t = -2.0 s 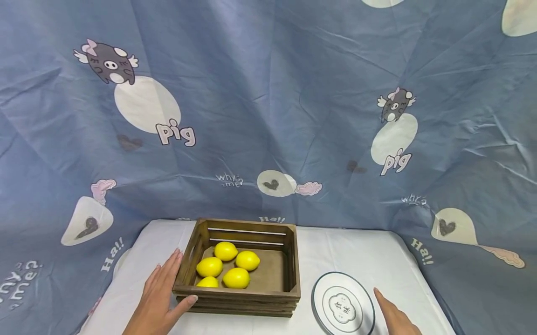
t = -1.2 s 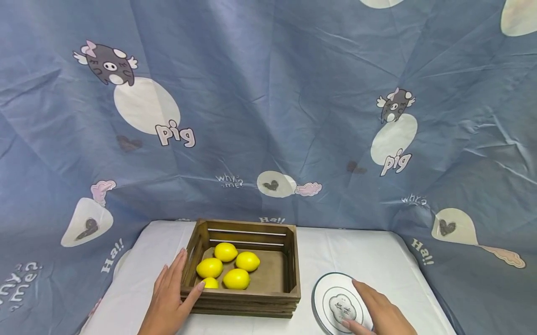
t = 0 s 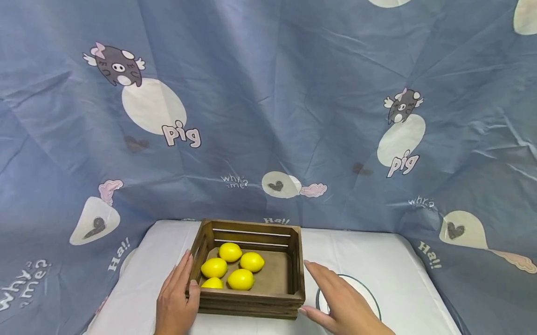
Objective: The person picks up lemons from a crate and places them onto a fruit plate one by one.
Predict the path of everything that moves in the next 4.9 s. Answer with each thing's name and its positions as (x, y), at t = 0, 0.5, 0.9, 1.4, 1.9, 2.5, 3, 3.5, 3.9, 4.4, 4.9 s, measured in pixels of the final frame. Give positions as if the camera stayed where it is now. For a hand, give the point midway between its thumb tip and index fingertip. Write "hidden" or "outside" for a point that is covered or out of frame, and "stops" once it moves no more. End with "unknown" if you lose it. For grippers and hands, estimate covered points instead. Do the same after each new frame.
right hand: (297, 284) (283, 278) (279, 278) (277, 277) (272, 271) (264, 268) (266, 268) (260, 263) (252, 263) (251, 262) (247, 261)

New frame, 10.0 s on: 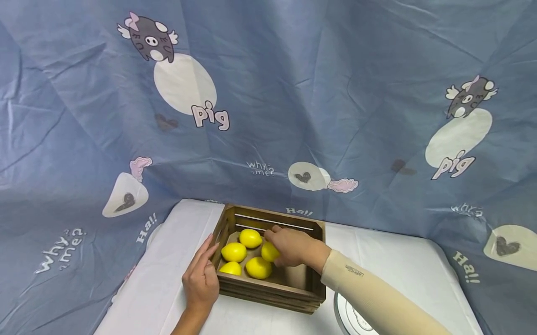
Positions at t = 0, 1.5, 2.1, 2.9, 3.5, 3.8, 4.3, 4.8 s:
yellow lemon: (271, 251) (309, 244) (322, 262) (344, 286) (354, 303) (358, 309) (359, 315) (357, 315)
right hand: (265, 252) (298, 245) (310, 260) (329, 285) (342, 301) (347, 309) (347, 314) (346, 315)

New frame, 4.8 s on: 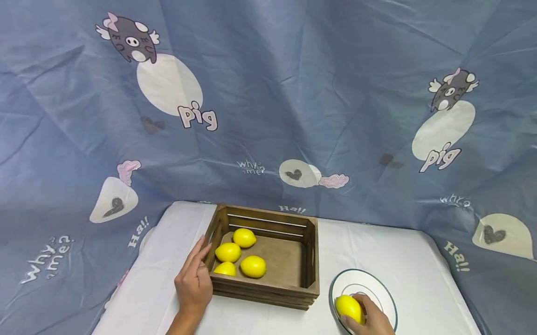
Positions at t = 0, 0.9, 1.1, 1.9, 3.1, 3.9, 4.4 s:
right hand: (340, 309) (343, 307) (344, 306) (336, 286) (288, 262) (271, 252) (260, 252)

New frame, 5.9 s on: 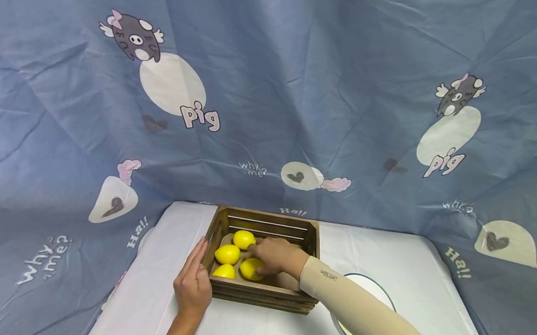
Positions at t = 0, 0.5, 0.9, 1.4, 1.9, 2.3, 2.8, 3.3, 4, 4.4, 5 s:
right hand: (247, 264) (247, 269) (250, 271) (253, 274) (254, 274) (256, 275) (256, 276) (256, 276) (253, 273) (251, 272) (250, 269)

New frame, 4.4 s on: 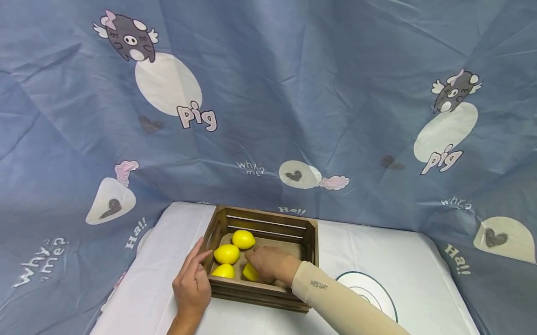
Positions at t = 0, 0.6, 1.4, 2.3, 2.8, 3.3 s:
yellow lemon: (252, 271) (252, 266) (256, 268) (278, 269) (318, 286) (352, 295)
right hand: (250, 271) (249, 269) (251, 269) (270, 271) (308, 288) (340, 294)

